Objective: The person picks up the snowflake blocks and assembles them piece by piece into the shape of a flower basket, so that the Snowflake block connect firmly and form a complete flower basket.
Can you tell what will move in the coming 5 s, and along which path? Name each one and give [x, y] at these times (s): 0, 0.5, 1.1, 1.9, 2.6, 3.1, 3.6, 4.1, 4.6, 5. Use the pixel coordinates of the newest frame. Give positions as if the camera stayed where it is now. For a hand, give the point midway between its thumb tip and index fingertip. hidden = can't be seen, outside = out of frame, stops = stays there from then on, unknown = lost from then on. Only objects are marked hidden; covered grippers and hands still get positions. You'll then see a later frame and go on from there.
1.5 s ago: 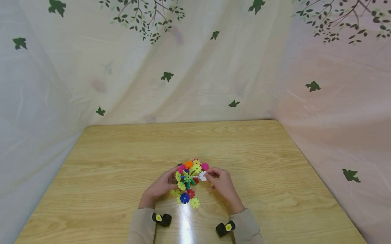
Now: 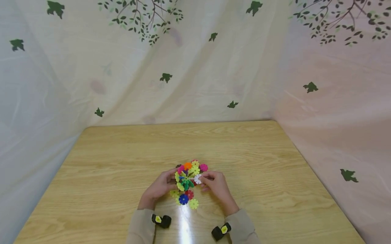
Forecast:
multicolored snowflake block basket assembly: [187, 178] [187, 177] [186, 177] [188, 182] [184, 180] [175, 174] [176, 176] [178, 178] [180, 179] [182, 181]
white snowflake block: [198, 179] [198, 177] [199, 175] [199, 176] [193, 172] [181, 163] [183, 166] [186, 169] [188, 170] [190, 172]
left hand: [183, 177] [183, 176] [184, 177] [185, 181] [180, 180] [170, 173] [173, 176] [174, 177] [176, 178] [179, 180]
right hand: [201, 177] [200, 176] [201, 172] [201, 172] [200, 173] [194, 181] [194, 183] [199, 175] [196, 176] [196, 179]

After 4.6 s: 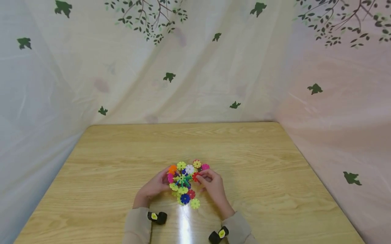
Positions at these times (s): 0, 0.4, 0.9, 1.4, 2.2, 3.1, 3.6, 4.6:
multicolored snowflake block basket assembly: [182, 178] [184, 180] [186, 180] [186, 178] [187, 183] [176, 174] [171, 169] [171, 169]
white snowflake block: [190, 169] [191, 172] [193, 172] [192, 169] [190, 170] [175, 162] [168, 158] [168, 158]
red snowflake block: [196, 178] [195, 179] [197, 179] [197, 177] [198, 176] [183, 164] [176, 159] [176, 159]
left hand: [178, 178] [181, 179] [182, 180] [183, 177] [185, 182] [174, 174] [169, 170] [169, 169]
right hand: [198, 175] [197, 178] [198, 179] [198, 175] [199, 173] [194, 183] [191, 192] [193, 200]

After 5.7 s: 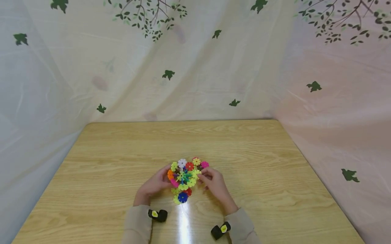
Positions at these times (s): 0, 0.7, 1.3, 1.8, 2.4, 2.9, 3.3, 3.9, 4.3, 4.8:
multicolored snowflake block basket assembly: [182, 175] [185, 178] [185, 178] [184, 179] [184, 174] [190, 165] [190, 165] [188, 167] stops
white snowflake block: [182, 163] [186, 165] [187, 166] [186, 168] [186, 162] [195, 155] [196, 155] [194, 156] [192, 157] [195, 160]
red snowflake block: [190, 166] [193, 169] [193, 169] [192, 171] [193, 165] [201, 160] [200, 160] [198, 162] [198, 162] [200, 166]
left hand: [179, 175] [180, 175] [181, 177] [181, 178] [180, 172] [178, 167] stops

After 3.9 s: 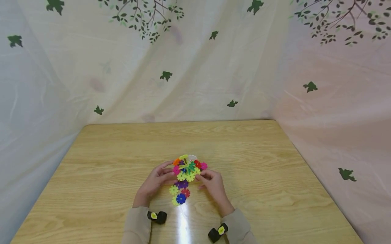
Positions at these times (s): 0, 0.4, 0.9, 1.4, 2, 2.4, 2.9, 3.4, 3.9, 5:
multicolored snowflake block basket assembly: [187, 168] [186, 168] [188, 171] [189, 171] [188, 171] [188, 170] [186, 170] [185, 173] [183, 176] [184, 176]
white snowflake block: [192, 158] [191, 158] [194, 161] [195, 163] [195, 163] [193, 165] [189, 170] [185, 178] [182, 183] [185, 186]
red snowflake block: [197, 163] [197, 164] [199, 167] [200, 168] [198, 170] [197, 172] [196, 174] [193, 177] [192, 180] [192, 183]
left hand: [176, 167] [175, 167] [177, 168] [178, 169] [178, 167] [179, 168] [177, 166] [177, 166] [179, 170] [182, 173]

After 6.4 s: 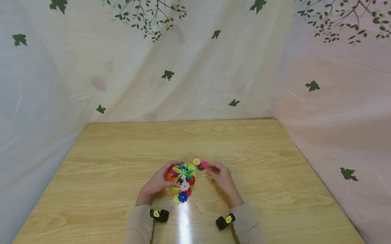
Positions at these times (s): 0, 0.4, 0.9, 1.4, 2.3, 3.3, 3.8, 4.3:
yellow snowflake block: [196, 161] [197, 161] [197, 167] [200, 162] [197, 165] [193, 170] [193, 170] [194, 165]
left hand: [183, 174] [181, 172] [179, 171] [176, 167] [178, 170] [182, 174] [182, 173] [182, 170]
right hand: [207, 167] [200, 161] [200, 166] [202, 160] [198, 166] [195, 175] [195, 174] [196, 169]

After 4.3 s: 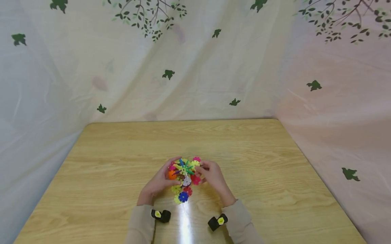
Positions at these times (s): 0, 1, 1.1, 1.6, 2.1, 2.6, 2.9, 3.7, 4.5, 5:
red snowflake block: [194, 178] [199, 175] [199, 175] [193, 171] [190, 168] [190, 168] [190, 166] [191, 172] hidden hidden
yellow snowflake block: [195, 165] [192, 164] [191, 164] [187, 161] [183, 159] [182, 157] [183, 158] [186, 161] [188, 164] [190, 165]
pink snowflake block: [196, 180] [196, 180] [196, 180] [196, 180] [196, 182] [197, 184] [199, 180] [195, 167] [194, 170] [194, 174]
right hand: [196, 168] [194, 164] [193, 164] [198, 167] [197, 182] [197, 184] [200, 177] [196, 165] [195, 167] [194, 170]

